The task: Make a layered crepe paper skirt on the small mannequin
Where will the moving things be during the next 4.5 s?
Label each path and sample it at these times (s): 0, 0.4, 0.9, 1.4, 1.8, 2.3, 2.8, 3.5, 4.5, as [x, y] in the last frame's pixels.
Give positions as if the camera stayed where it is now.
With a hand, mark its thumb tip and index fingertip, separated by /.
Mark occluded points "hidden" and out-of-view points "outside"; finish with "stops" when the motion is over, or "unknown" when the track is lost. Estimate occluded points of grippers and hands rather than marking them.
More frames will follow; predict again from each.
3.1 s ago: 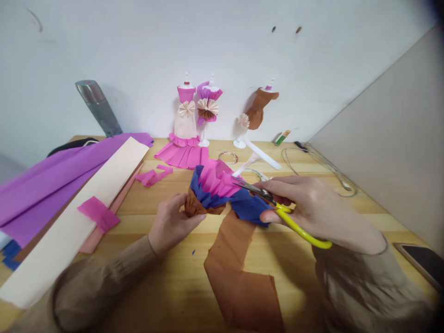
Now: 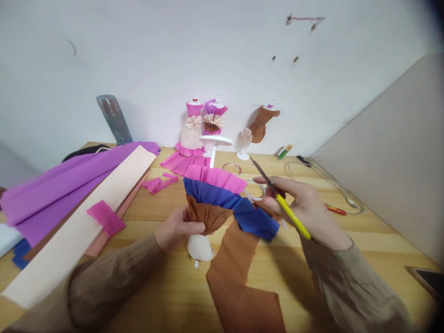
small mannequin with brown, blue and pink layered skirt: [207, 203] [214, 202] [212, 194] [205, 187] [203, 188] [204, 186] [187, 175] [191, 177] hidden
scissors with yellow and red handles: [280, 197] [282, 199] [285, 212] [278, 214] [262, 218] [254, 219] [232, 234] [234, 222] [246, 213]
left hand: [207, 228]/[205, 224] [215, 231]/[206, 223] [207, 217]/[197, 217] [191, 205]/[183, 211] [189, 205]/[185, 209] [194, 205]/[186, 206] [193, 195]/[192, 191] [195, 200]/[195, 200] unknown
right hand: [257, 196]/[252, 183] [259, 201]/[251, 184] [262, 221]/[249, 190] [256, 221]/[246, 193] [240, 219]/[235, 196] [233, 218]/[231, 196] [237, 236]/[221, 219] [237, 223]/[226, 215] [233, 216]/[231, 191]

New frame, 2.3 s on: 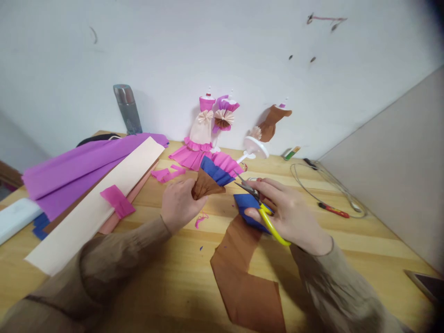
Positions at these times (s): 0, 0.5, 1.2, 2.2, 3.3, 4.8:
small mannequin with brown, blue and pink layered skirt: [214, 177] [199, 163] [204, 165] hidden [215, 178] [214, 177]
scissors with yellow and red handles: [263, 207] [236, 225] [240, 213] [255, 202] stops
left hand: [203, 194]/[196, 194] [205, 182]/[202, 180] [208, 186]/[205, 188] unknown
right hand: [242, 205]/[241, 186] [242, 227]/[226, 211] [243, 214]/[232, 206] [242, 204]/[241, 181] [244, 202]/[242, 185] [244, 203]/[246, 189]

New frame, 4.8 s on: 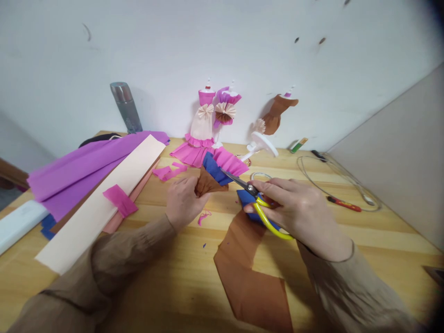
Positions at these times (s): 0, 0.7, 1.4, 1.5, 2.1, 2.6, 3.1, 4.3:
scissors with yellow and red handles: [259, 201] [259, 205] [255, 198] [255, 198] [255, 197] [255, 197] [256, 197] [248, 242]
left hand: [204, 191]/[196, 193] [208, 189]/[200, 193] [210, 193]/[203, 194] [210, 193]/[201, 195] [210, 192]/[203, 193] [210, 192]/[202, 194] [208, 191]/[197, 194] [215, 188]/[211, 188]
right hand: [246, 201]/[248, 186] [246, 209]/[248, 192] [243, 198]/[244, 184] [243, 197]/[244, 185] [243, 197]/[245, 185] [244, 196]/[246, 185] [246, 195]/[248, 186] [247, 244]/[247, 245]

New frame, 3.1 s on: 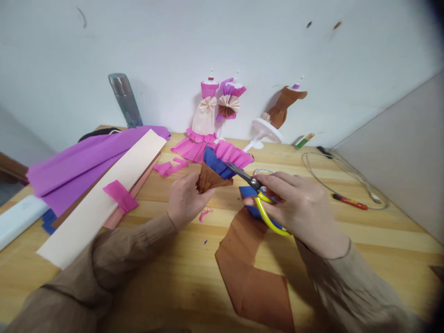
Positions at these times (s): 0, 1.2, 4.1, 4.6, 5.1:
small mannequin with brown, blue and pink layered skirt: [219, 167] [212, 164] [235, 196] [232, 191] [228, 186]
scissors with yellow and red handles: [261, 194] [250, 240] [314, 203] [315, 203] [322, 191]
left hand: [210, 188]/[199, 191] [217, 184]/[213, 184] [224, 219]/[226, 201] unknown
right hand: [250, 192]/[252, 183] [249, 241]/[249, 243] [290, 218]/[284, 192] [293, 218]/[289, 191] [296, 195]/[295, 184]

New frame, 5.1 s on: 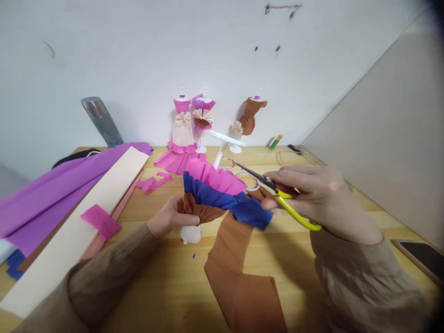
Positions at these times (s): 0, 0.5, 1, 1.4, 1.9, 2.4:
small mannequin with brown, blue and pink layered skirt: [207, 197] [188, 182] [195, 187] [199, 190] [197, 191] [189, 190]
scissors with yellow and red handles: [279, 193] [252, 221] [263, 209] [269, 194] [277, 186] [273, 184]
left hand: [201, 223]/[206, 208] [191, 203]/[194, 198] unknown
right hand: [259, 200]/[260, 189] [240, 235]/[254, 227] [244, 231]/[251, 210] [250, 212]/[252, 188] [252, 190]/[262, 181] [249, 186]/[257, 179]

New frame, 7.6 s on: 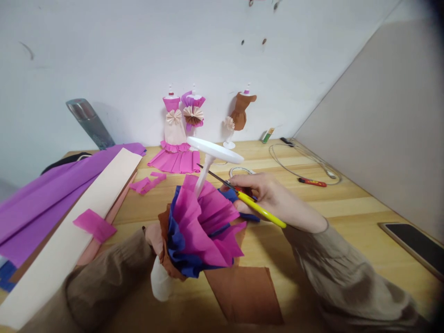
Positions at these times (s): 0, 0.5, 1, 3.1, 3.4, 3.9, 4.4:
small mannequin with brown, blue and pink layered skirt: hidden [199, 187] [185, 174] [176, 161] stops
scissors with yellow and red handles: [242, 195] [233, 214] [220, 223] [205, 223] [205, 222] stops
right hand: [223, 206]/[233, 202] [224, 205]/[222, 206] [220, 224]/[221, 224] [210, 223]/[200, 217] [212, 223]/[197, 216] [197, 192]/[197, 173] [190, 177]/[192, 165]

